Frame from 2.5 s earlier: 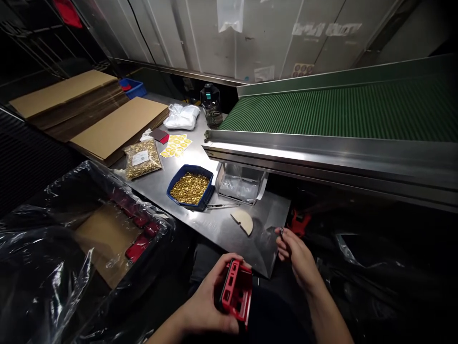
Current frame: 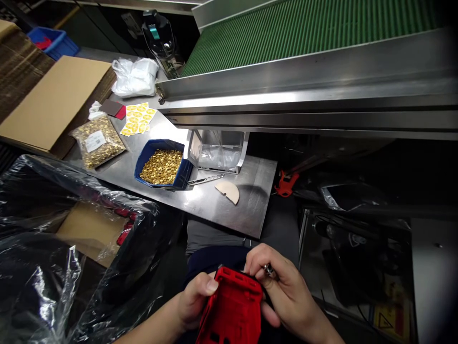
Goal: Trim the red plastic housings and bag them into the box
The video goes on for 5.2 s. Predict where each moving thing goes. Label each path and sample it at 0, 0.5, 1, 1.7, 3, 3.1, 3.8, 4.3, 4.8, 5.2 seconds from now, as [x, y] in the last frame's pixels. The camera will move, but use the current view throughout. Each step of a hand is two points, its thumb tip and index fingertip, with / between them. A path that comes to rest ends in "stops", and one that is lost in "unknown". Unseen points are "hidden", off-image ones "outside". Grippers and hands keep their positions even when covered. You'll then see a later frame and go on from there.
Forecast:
red plastic housing: [233, 308] [231, 309] [231, 310] [229, 307] [242, 252] [244, 254] [232, 260] [238, 281] [242, 303] [241, 304]
metal nail clippers: [270, 271] [267, 271] [270, 273] [277, 275] [279, 256] [275, 263] [282, 234] [259, 251] [243, 261] [237, 259]
right hand: [257, 269]/[254, 281] [257, 271]/[252, 280] [259, 272]/[252, 278] [266, 274]/[254, 275] [260, 250]/[256, 248] [256, 256]/[252, 261] [281, 235]/[273, 224] [266, 258]/[261, 248] [257, 273]/[246, 258] [255, 270]/[244, 259]

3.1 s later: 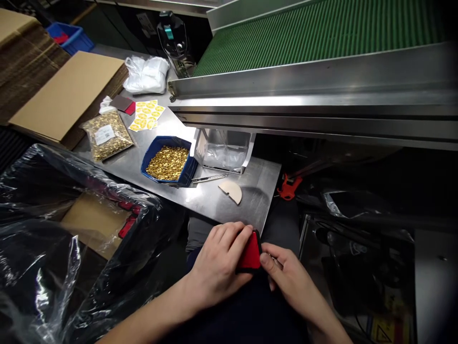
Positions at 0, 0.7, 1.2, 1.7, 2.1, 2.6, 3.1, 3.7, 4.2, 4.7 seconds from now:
red plastic housing: [246, 252] [233, 258] [239, 278] [243, 300] [241, 300] [240, 302] [242, 295] [239, 284] [243, 280] [242, 281]
metal nail clippers: [278, 262] [286, 235] [266, 250] [251, 260] [246, 259] [245, 260] [300, 229] [250, 279] [236, 287] [235, 287]
left hand: [245, 265]/[252, 229] [223, 222]/[249, 230] [223, 232]/[259, 246] [232, 246]/[260, 281] [231, 247]/[259, 281] [230, 246]/[260, 281] [229, 242]/[263, 263] [230, 276]/[250, 244] [229, 295]/[250, 250] [231, 298]/[250, 251]
right hand: [258, 255]/[253, 261] [284, 236]/[275, 226] [269, 257]/[264, 247] [259, 271]/[248, 256] [257, 268]/[246, 257] [257, 271]/[246, 257] [296, 234]/[297, 223] [252, 289]/[247, 276] [245, 299]/[233, 277] [244, 299]/[232, 278]

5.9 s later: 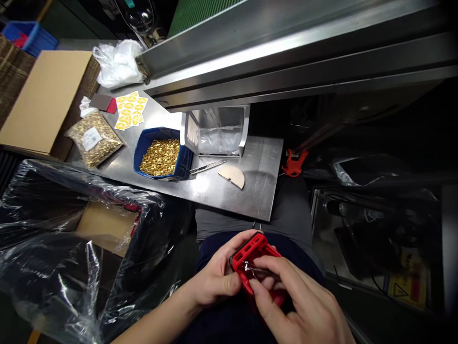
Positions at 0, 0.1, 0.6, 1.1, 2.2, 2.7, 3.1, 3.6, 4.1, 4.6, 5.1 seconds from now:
red plastic housing: [255, 269] [255, 270] [256, 275] [256, 283] [253, 291] [256, 279] [228, 307] [230, 333] stops
metal nail clippers: [253, 269] [253, 270] [249, 269] [250, 269] [306, 250] [283, 227] [297, 246] [283, 284] [281, 301] [282, 305] [315, 250]
left hand: [244, 282]/[259, 235] [243, 283]/[260, 235] [245, 284]/[262, 235] [246, 288]/[264, 239] [241, 269]/[278, 258] [228, 257]/[264, 232] [219, 255]/[247, 260] [218, 282]/[256, 269] [217, 288]/[255, 269] [217, 289]/[254, 265] [218, 288]/[255, 265]
right hand: [262, 280]/[256, 264] [262, 283]/[256, 269] [264, 289]/[254, 266] [253, 291]/[249, 259] [278, 250]/[272, 247] [258, 238]/[274, 250] [292, 261]/[281, 244] [288, 301]/[277, 283] [289, 317]/[276, 299] [289, 314]/[276, 301] [314, 254]/[305, 245]

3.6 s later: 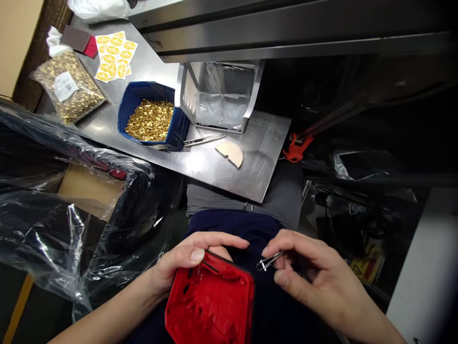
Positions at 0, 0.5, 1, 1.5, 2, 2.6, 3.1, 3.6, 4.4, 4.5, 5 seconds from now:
red plastic housing: [211, 301] [210, 302] [210, 302] [210, 304] [212, 302] [212, 300] [213, 299] [215, 294] [217, 253] [223, 237] [223, 208]
metal nail clippers: [270, 261] [267, 276] [267, 279] [308, 233] [273, 283] [271, 284] [270, 265] [269, 249] [272, 240] [278, 235] [251, 241]
left hand: [204, 254]/[244, 245] [202, 260]/[243, 245] [203, 260]/[242, 241] [204, 260]/[243, 242] [206, 261]/[244, 242] [208, 259]/[245, 241] [209, 258]/[245, 238] [211, 253]/[246, 236] [218, 233]/[230, 196] [219, 218]/[224, 192] [209, 198]/[219, 196]
right hand: [273, 276]/[265, 260] [272, 290]/[262, 274] [272, 288]/[262, 276] [307, 236]/[298, 226] [281, 297]/[268, 282] [286, 294]/[271, 288] unknown

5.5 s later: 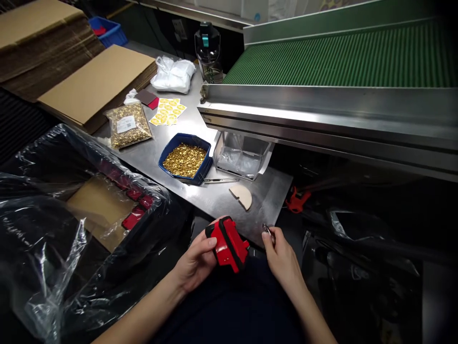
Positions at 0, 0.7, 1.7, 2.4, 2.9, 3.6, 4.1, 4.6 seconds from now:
red plastic housing: [228, 244] [218, 245] [210, 274] [217, 286] [218, 287] [217, 286] [216, 282] [217, 281]
metal nail clippers: [268, 232] [263, 212] [261, 206] stops
beige half-round scraper: [242, 196] [242, 196] [235, 286] [232, 307] [234, 306] [242, 301] [243, 291] [243, 287]
left hand: [218, 238]/[226, 221] [204, 219]/[231, 216] [205, 238]/[225, 239] [215, 242]/[235, 253] [217, 241]/[236, 255] [219, 241]/[237, 255] stops
right hand: [267, 233]/[266, 233] [261, 216]/[268, 210] [243, 299]/[237, 294] [239, 312]/[237, 314] [239, 307]/[236, 311] [240, 302]/[239, 305] [240, 301]/[239, 302] [241, 298]/[237, 296]

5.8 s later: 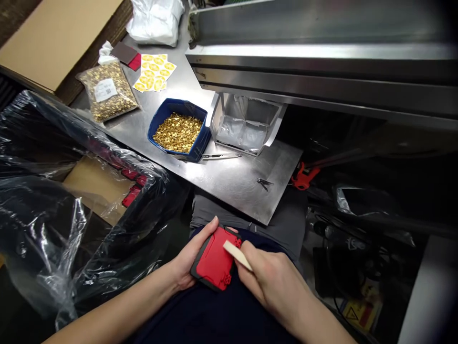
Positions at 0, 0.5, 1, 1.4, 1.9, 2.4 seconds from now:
red plastic housing: [216, 258] [211, 250] [205, 231] [186, 230] [169, 246] [184, 254]
beige half-round scraper: [238, 254] [252, 191] [237, 178] stops
orange air blow gun: [304, 176] [304, 176] [302, 177] [306, 213] [227, 258] [213, 237]
left hand: [220, 221]/[237, 235] [202, 219]/[224, 222] [201, 218]/[220, 217] [177, 218]/[196, 217] [161, 230]/[191, 226] [164, 263]/[194, 230]
right hand: [237, 280]/[237, 281] [250, 192]/[252, 195] [306, 178]/[308, 167] [311, 212]/[294, 205] [245, 266]/[243, 268] [234, 252]/[237, 245]

